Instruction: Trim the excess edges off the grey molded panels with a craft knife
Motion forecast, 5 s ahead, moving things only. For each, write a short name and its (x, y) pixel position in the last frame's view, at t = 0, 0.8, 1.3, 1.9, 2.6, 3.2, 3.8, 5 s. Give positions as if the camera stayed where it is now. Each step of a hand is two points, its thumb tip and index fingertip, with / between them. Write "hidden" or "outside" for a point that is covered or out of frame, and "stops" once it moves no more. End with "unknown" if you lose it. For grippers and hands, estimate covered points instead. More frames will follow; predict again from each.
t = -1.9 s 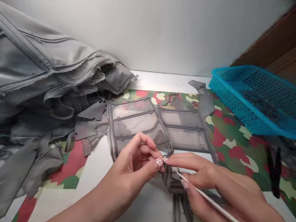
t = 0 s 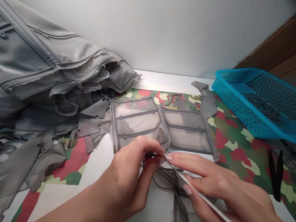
white-handled craft knife: (203, 195) (207, 197) (226, 197) (212, 197) (207, 196) (185, 204) (245, 188) (233, 153)
left hand: (153, 160)/(163, 157) (157, 152)/(168, 160) (161, 158)/(159, 150) (158, 157)/(155, 155) (155, 157)/(154, 150) (158, 155)/(156, 148) (162, 157)/(155, 155) (166, 156)/(164, 154)
right hand: (186, 183)/(187, 198) (191, 182)/(187, 191) (188, 181)/(190, 192) (186, 182)/(189, 194) (186, 183)/(187, 192) (175, 185)/(173, 195) (197, 156)/(199, 160) (194, 141)/(203, 154)

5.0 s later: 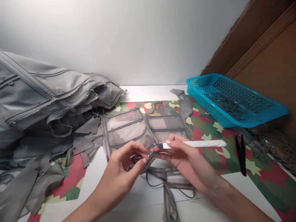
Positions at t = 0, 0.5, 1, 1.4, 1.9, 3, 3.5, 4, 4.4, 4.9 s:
white-handled craft knife: (191, 144) (195, 147) (195, 148) (187, 154) (189, 152) (202, 133) (209, 130) (210, 131) (212, 135) (208, 143)
grey molded panel sheet: (149, 141) (149, 141) (150, 142) (149, 142) (149, 142) (149, 142) (147, 141) (151, 146) (152, 147) (154, 148)
thin grey rubber gasket frame: hidden hidden hidden hidden hidden (139, 141) (116, 140) (78, 140) (23, 140) (94, 192)
left hand: (149, 156)/(147, 156) (149, 155)/(150, 159) (150, 157)/(152, 161) (151, 151)/(151, 162) (149, 154)/(149, 161) (106, 129)/(99, 138) unknown
right hand: (167, 141)/(173, 150) (162, 143)/(168, 153) (163, 145)/(169, 154) (159, 155)/(163, 162) (162, 149)/(166, 157) (180, 128)/(183, 129) (179, 124)/(184, 128) (180, 120)/(182, 129) (181, 125)/(185, 132) (183, 128)/(184, 134)

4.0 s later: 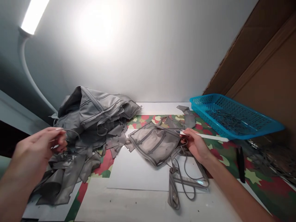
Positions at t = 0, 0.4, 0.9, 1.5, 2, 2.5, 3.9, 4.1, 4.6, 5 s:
white-handled craft knife: (204, 136) (206, 140) (203, 145) (199, 155) (176, 166) (198, 128) (179, 168) (179, 164) (180, 159) (180, 159)
grey molded panel sheet: (161, 147) (162, 147) (163, 148) (162, 149) (167, 138) (185, 131) (181, 127) stops
thin grey rubber gasket frame: (126, 130) (112, 125) (130, 159) (123, 162) (127, 159) (129, 157) (155, 162) (155, 160) (154, 157) (154, 158)
right hand: (183, 128)/(184, 134) (183, 132)/(187, 137) (184, 133)/(185, 138) (181, 137)/(181, 141) (163, 152)/(159, 147) (187, 121)/(188, 125) (173, 161)/(167, 162) (174, 156)/(168, 159) (173, 150)/(170, 151) (173, 151)/(170, 153)

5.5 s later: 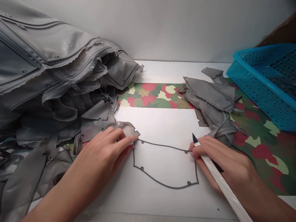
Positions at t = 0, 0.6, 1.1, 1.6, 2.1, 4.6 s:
white-handled craft knife: (218, 178) (224, 180) (232, 182) outside (265, 182) hidden
thin grey rubber gasket frame: (165, 164) (166, 166) (167, 165) (168, 156) (168, 156) (171, 165)
left hand: (130, 146)/(137, 140) (130, 146)/(129, 149) (133, 146)/(133, 147) (139, 178)/(135, 180) (136, 152)/(136, 154) (144, 155)/(149, 146)
right hand: (199, 155)/(197, 162) (203, 154)/(201, 162) (201, 155)/(203, 162) (243, 164)/(269, 183) (219, 152)/(221, 155) unknown

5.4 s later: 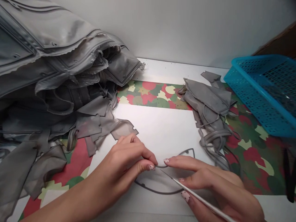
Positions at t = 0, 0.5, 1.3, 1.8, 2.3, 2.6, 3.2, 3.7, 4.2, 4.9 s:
white-handled craft knife: (199, 198) (196, 197) (205, 196) (204, 195) (193, 198) (195, 198) (193, 198) (191, 198) stops
left hand: (146, 158)/(155, 171) (149, 158)/(153, 174) (151, 163)/(154, 177) (156, 173)/(159, 171) (153, 170)/(155, 178) (152, 167)/(158, 175) (152, 165)/(157, 175) (152, 170)/(156, 178) (151, 165)/(157, 175) (153, 168)/(156, 176)
right hand: (190, 190)/(183, 194) (183, 190)/(184, 198) (178, 184)/(184, 198) (177, 184)/(185, 199) (185, 186)/(181, 196) (187, 188)/(188, 204) (187, 190)/(186, 202) (185, 186)/(181, 198) (188, 190)/(186, 201) (186, 188)/(186, 204)

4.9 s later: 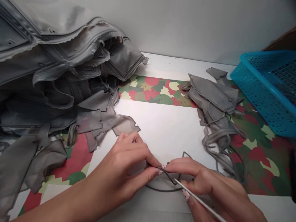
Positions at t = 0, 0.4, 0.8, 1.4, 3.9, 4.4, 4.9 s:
white-handled craft knife: (195, 197) (188, 198) (193, 198) (221, 186) hidden hidden (208, 204)
thin grey rubber gasket frame: (166, 177) (166, 178) (166, 177) (158, 167) (164, 174) (164, 174) (164, 168)
left hand: (155, 166)/(159, 174) (154, 164)/(157, 176) (154, 163)/(156, 171) (128, 148)/(131, 146) (148, 180)/(154, 188) (149, 178)/(153, 186) (146, 170)/(150, 181)
right hand: (190, 187)/(191, 203) (187, 188)/(176, 198) (187, 181)/(178, 191) (198, 167)/(194, 165) unknown

